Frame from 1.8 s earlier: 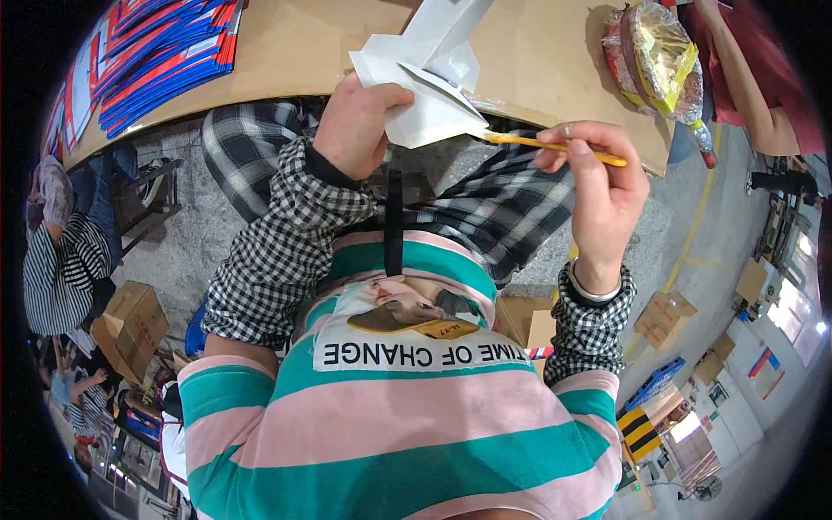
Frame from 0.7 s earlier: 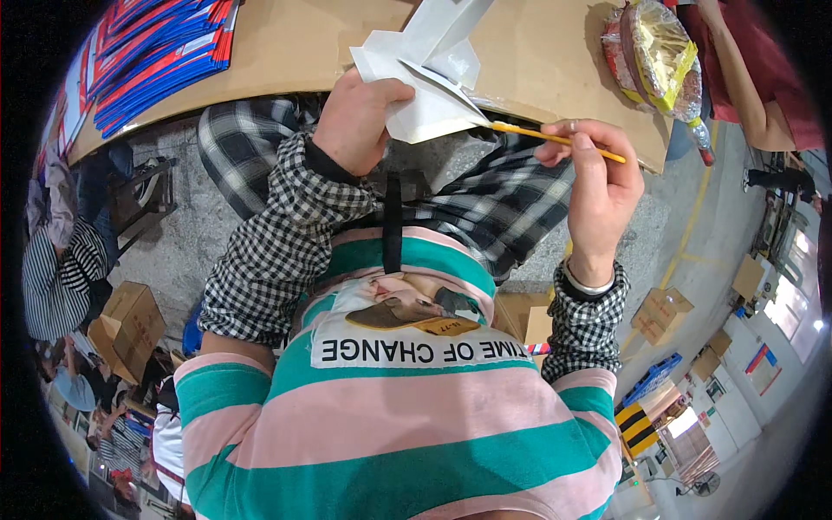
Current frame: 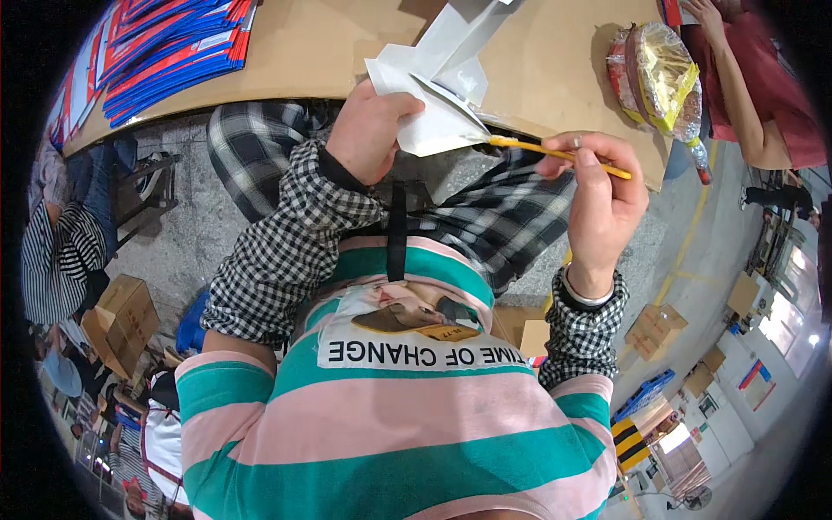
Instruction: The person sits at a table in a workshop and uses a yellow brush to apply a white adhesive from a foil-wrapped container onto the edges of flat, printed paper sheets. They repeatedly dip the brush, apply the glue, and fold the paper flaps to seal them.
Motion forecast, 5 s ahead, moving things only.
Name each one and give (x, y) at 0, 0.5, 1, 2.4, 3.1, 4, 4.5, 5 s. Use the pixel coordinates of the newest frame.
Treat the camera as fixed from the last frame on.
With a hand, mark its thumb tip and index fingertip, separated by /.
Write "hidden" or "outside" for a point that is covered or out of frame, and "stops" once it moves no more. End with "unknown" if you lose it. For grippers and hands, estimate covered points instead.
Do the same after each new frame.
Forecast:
yellow glue brush: (556, 153) (539, 159) (520, 167) hidden outside (589, 49) (576, 45) (579, 51)
flat red, white and blue Eagle carton: (445, 62) (443, 60) (438, 59) outside outside (499, 9) (520, 24) (518, 24)
left hand: (420, 97)/(432, 83) (418, 100)/(432, 80) (417, 107)/(435, 78) (433, 95)/(443, 75) (372, 73)/(378, 77) (432, 107)/(412, 25) (435, 117)/(434, 26) (432, 117)/(435, 33)
right hand: (578, 152)/(571, 139) (569, 159)/(561, 145) (547, 165)/(541, 151) (457, 30)/outside (580, 3)/outside (529, 87)/(553, 47) (515, 98)/(538, 49) (511, 96)/(543, 46)

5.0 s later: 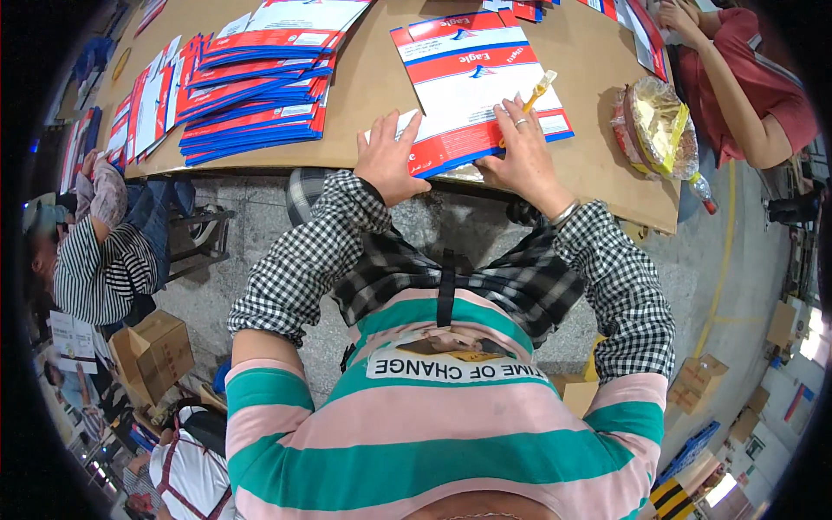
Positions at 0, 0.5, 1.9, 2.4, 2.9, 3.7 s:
yellow glue brush: (530, 103) hidden (637, 174) (699, 188) (697, 164) (696, 154)
flat red, white and blue Eagle carton: (477, 94) (472, 100) (416, 98) (253, 27) (284, 29) (310, 17)
left hand: (423, 184)/(415, 115) (412, 190)/(418, 140) (336, 145)/(346, 154) (187, 86)/(193, 90) (209, 49)/(217, 55) (250, 44)/(247, 37)
right hand: (484, 157)/(500, 108) (506, 161)/(526, 131) (605, 164)/(608, 153) (679, 175)/(675, 161) (669, 152)/(675, 139) (666, 142)/(671, 128)

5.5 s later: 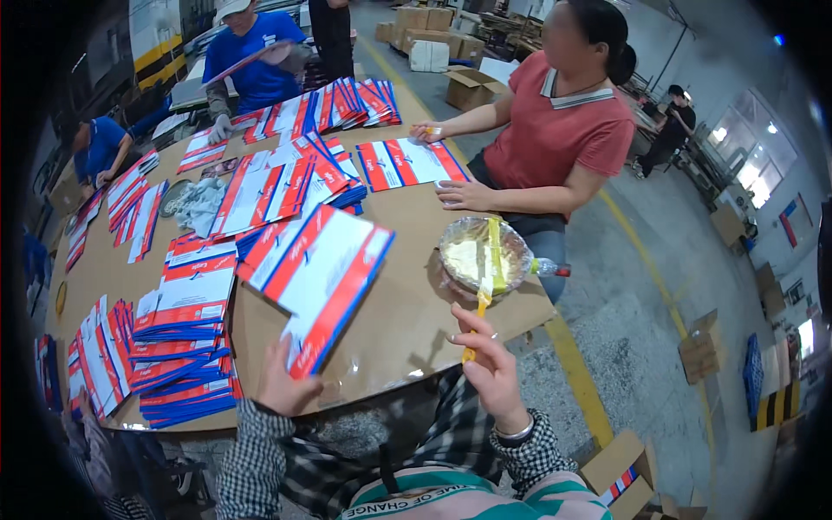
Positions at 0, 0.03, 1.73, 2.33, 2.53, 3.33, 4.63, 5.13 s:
yellow glue brush: (480, 312) (479, 315) (478, 360) (519, 274) (508, 242) (480, 242) (484, 244) (476, 255)
flat red, white and blue Eagle carton: (316, 276) (318, 284) (375, 324) stops
left hand: (310, 372)/(286, 331) (313, 395)/(289, 351) (317, 376)/(304, 359) (319, 366)/(304, 364) (309, 351)/(295, 364) (298, 361)/(294, 369) stops
right hand: (459, 365)/(452, 340) (461, 366)/(454, 341) (466, 384)/(463, 340) (550, 259)/(541, 256) (527, 228)/(520, 232) (489, 224)/(487, 231) (491, 241)/(489, 238) (482, 253)/(478, 249)

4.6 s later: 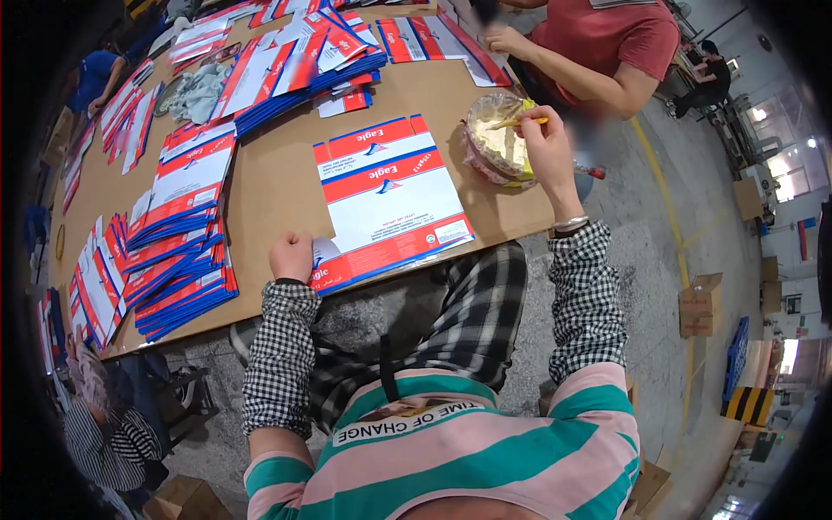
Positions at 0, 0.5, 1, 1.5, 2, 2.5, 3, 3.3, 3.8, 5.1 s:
yellow glue brush: (517, 122) (508, 131) (551, 116) (429, 182) (402, 197) (403, 193) (405, 190) (403, 194) (401, 195) (394, 187)
flat red, white and blue Eagle carton: (390, 203) (390, 203) (391, 204) (394, 189) (411, 175) (420, 169) stops
left hand: (304, 237)/(301, 247) (306, 238)/(302, 247) (305, 241)/(305, 248) (318, 232)/(314, 240) (322, 234)/(319, 229) (327, 230)/(325, 223) stops
right hand: (525, 120)/(523, 118) (515, 130)/(511, 125) (577, 104)/(570, 108) (468, 157)/(451, 164) (433, 169)/(420, 178) (431, 164)/(420, 175) (433, 166)/(422, 173) (433, 171)/(420, 176) (431, 179)/(417, 179) (421, 174)/(408, 173)

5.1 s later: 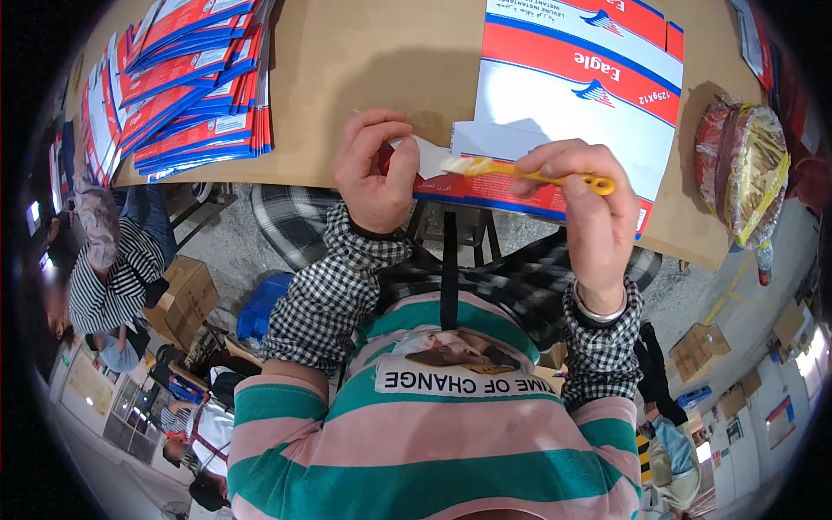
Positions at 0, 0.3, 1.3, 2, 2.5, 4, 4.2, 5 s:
yellow glue brush: (525, 173) (526, 161) (532, 150) (530, 151) (525, 144) (524, 185) (521, 188) (628, 248)
flat red, white and blue Eagle carton: (575, 120) (575, 118) (576, 117) (576, 117) (577, 116) (576, 121) (573, 121) (546, 64)
left hand: (408, 141)/(405, 128) (404, 145)/(405, 131) (403, 149)/(402, 132) (404, 149)/(403, 132) (406, 148)/(405, 133) (407, 143)/(406, 133) (408, 138)/(407, 130) (389, 62)/(383, 62)
right hand: (572, 180)/(557, 169) (580, 161)/(561, 153) (576, 135)/(557, 137) (566, 137)/(550, 138) (557, 128)/(544, 127) (575, 176)/(552, 173) (562, 181)/(542, 179) (666, 265)/(651, 253)

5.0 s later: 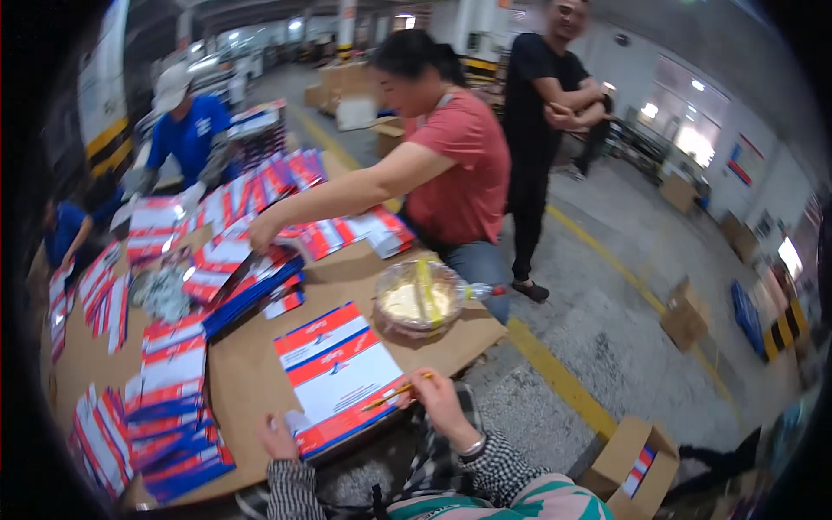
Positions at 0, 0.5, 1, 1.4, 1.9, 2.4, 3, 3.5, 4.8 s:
yellow glue brush: (393, 393) (589, 282) (643, 245) (635, 262) (378, 359) (426, 395) (536, 320) (560, 319) (500, 307)
flat red, white and blue Eagle carton: (338, 377) (345, 377) (339, 382) (344, 385) (350, 383) (343, 383) (340, 389) (338, 398) (179, 382)
left hand: (275, 419)/(275, 423) (322, 432)/(348, 446) (325, 439)/(344, 443) (324, 443)/(342, 446) (327, 442)/(345, 443) (322, 440)/(339, 441) (315, 443)/(330, 443) (307, 452)/(319, 449) (139, 402)/(145, 406)
right hand: (416, 375)/(406, 382) (626, 277)/(616, 278) (665, 238)/(661, 242) (656, 250)/(650, 256) (373, 332)/(369, 341) (428, 370)/(421, 376) (571, 302)/(559, 301) (595, 304)/(585, 298) (518, 285)/(505, 280)

